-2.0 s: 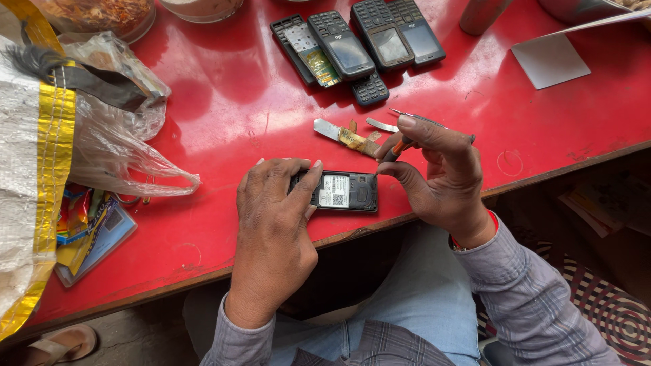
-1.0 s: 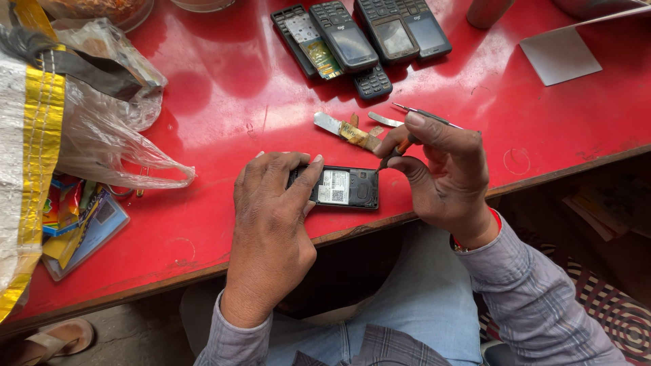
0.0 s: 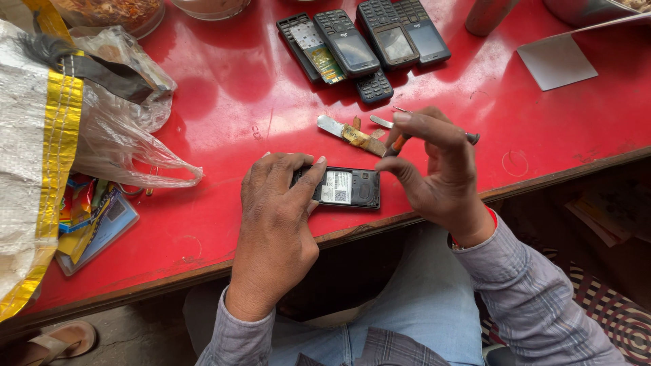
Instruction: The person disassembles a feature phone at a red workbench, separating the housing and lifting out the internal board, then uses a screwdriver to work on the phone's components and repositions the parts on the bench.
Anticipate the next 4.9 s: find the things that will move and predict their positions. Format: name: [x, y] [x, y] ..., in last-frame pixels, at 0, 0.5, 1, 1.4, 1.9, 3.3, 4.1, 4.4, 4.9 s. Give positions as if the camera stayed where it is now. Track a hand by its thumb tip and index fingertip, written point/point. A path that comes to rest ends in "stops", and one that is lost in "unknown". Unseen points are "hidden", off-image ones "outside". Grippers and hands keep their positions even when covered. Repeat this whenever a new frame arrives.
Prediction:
right hand: [378, 167]/[402, 122] [386, 162]/[414, 124] [392, 160]/[409, 120] [385, 169]/[403, 120] [392, 155]/[402, 120] [394, 152]/[404, 107] [393, 166]/[404, 122] [396, 156]/[406, 112] [400, 154]/[422, 117]

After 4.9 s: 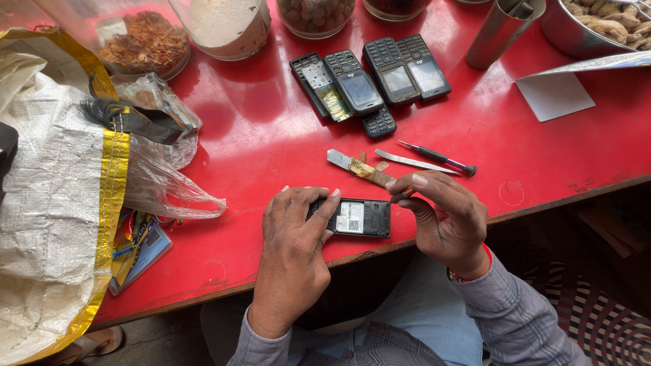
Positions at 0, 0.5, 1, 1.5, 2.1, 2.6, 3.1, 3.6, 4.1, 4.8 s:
orange and black screwdriver: [406, 193] [427, 180] [417, 202] [409, 214] [403, 217] [400, 217] [404, 212] [405, 216] [399, 215] [426, 194]
right hand: [399, 197]/[415, 175] [421, 189]/[458, 152] [404, 215]/[432, 180] [397, 225]/[416, 197] [402, 228]/[422, 200] [385, 248]/[409, 207] [390, 232]/[420, 194] [397, 223]/[416, 196] [397, 254]/[413, 209] [414, 205]/[449, 169]

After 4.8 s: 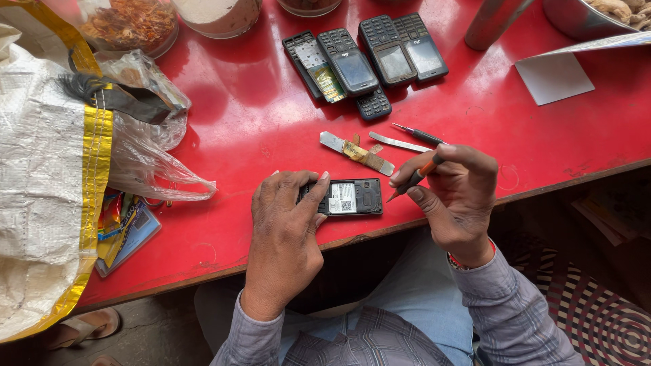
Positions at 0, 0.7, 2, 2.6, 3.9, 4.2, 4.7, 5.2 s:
black feature phone with open back: [341, 197] [335, 202] [305, 211] [306, 210] [314, 212] stops
orange and black screwdriver: [418, 175] [409, 177] [281, 186] [274, 184] [269, 189] [270, 187] [268, 189] [266, 192]
left hand: [319, 219]/[324, 177] [305, 231]/[260, 159] [290, 237]/[225, 169] [290, 237]/[228, 170] [285, 239]/[237, 174] [285, 237]/[239, 174] [283, 239]/[243, 174] [283, 238]/[246, 175]
right hand: [407, 187]/[442, 148] [399, 191]/[428, 147] [282, 198]/[281, 160] [273, 198]/[267, 168] [268, 206]/[265, 174] [274, 202]/[264, 176] [270, 200]/[262, 173] [265, 207]/[262, 179]

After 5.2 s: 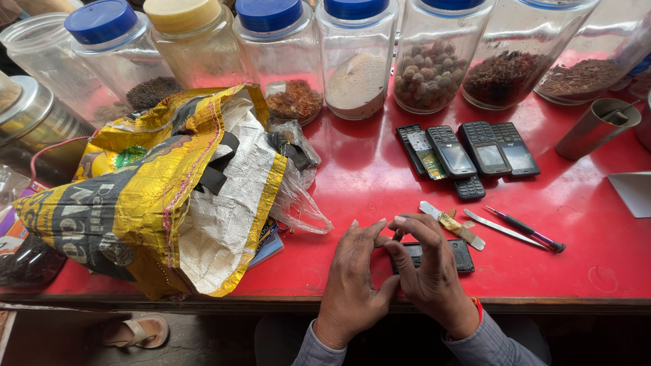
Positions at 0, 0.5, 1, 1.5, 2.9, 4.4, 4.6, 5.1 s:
orange and black screwdriver: [398, 234] [400, 233] [401, 236] [403, 242] [406, 264] [421, 265] [477, 255] [534, 240]
left hand: [396, 276]/[383, 219] [395, 275]/[387, 221] [397, 274]/[384, 223] [397, 277]/[384, 225] [398, 275]/[387, 218] [414, 279]/[402, 222] stops
right hand: [389, 246]/[404, 222] [387, 246]/[402, 222] [403, 241]/[417, 223] [401, 244]/[421, 221] [391, 275]/[410, 245] [410, 271]/[418, 260] [469, 257]/[505, 243] [532, 235]/[573, 229]

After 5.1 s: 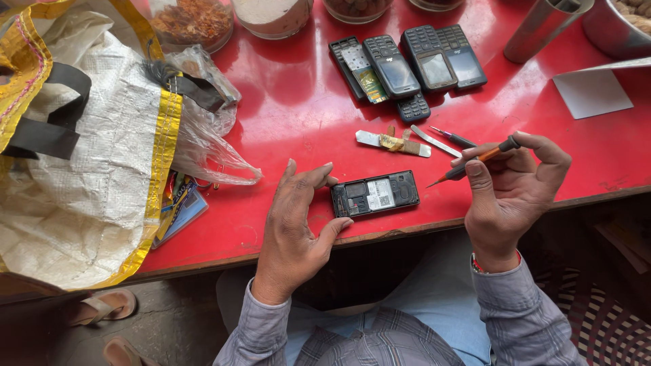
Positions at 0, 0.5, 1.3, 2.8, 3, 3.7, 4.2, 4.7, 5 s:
black feature phone with open back: [374, 194] [377, 193] [371, 192] [388, 205] [369, 190] [363, 188] stops
orange and black screwdriver: [474, 163] [470, 165] [467, 147] [465, 159] stops
flat metal pry tool wrapped in gold tape: [393, 143] [393, 143] [393, 143] [446, 170] [450, 166] [415, 203] [409, 202] [404, 203] [401, 201]
left hand: [348, 221]/[330, 165] [348, 219]/[333, 169] [344, 217]/[333, 169] [389, 214]/[372, 204] [374, 189]/[361, 184] [380, 198]/[361, 171] [377, 197]/[357, 176] [378, 199]/[358, 178] [380, 200]/[360, 182]
right hand: [474, 155]/[517, 142] [465, 164]/[506, 149] [449, 154]/[460, 134] [451, 176]/[444, 170] [455, 174]/[440, 165] [416, 204]/[416, 193] [409, 202]/[410, 191] [404, 201]/[410, 190] [401, 201]/[406, 190]

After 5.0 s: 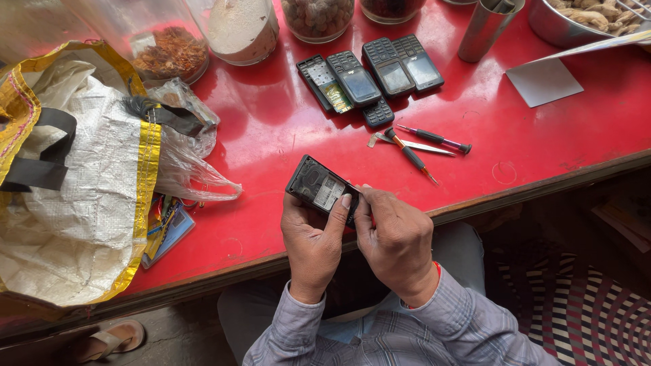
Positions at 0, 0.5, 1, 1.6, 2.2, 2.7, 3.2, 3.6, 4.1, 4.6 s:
black feature phone with open back: [325, 191] [326, 190] [322, 185] [319, 183] [316, 182] [315, 186] [321, 191] [310, 186] stops
flat metal pry tool wrapped in gold tape: [365, 198] [369, 195] [369, 190] [364, 185] [350, 183] [346, 181] [356, 185] [373, 189] [370, 210] [358, 213]
left hand: [346, 199]/[326, 185] [341, 198]/[325, 181] [328, 188]/[326, 172] [326, 189]/[317, 166] [324, 189]/[315, 166] [321, 192]/[312, 168] [325, 190]/[327, 172] [310, 185]/[310, 172] [306, 186]/[305, 174] [305, 188]/[306, 176]
right hand: [363, 197]/[364, 187] [367, 193]/[367, 190] [367, 192]/[360, 192] [349, 178]/[349, 170] [341, 176]/[342, 165] [340, 177]/[340, 175] [347, 177]/[349, 182] [366, 186]/[367, 182] [356, 210]/[357, 201] [357, 210]/[355, 201]

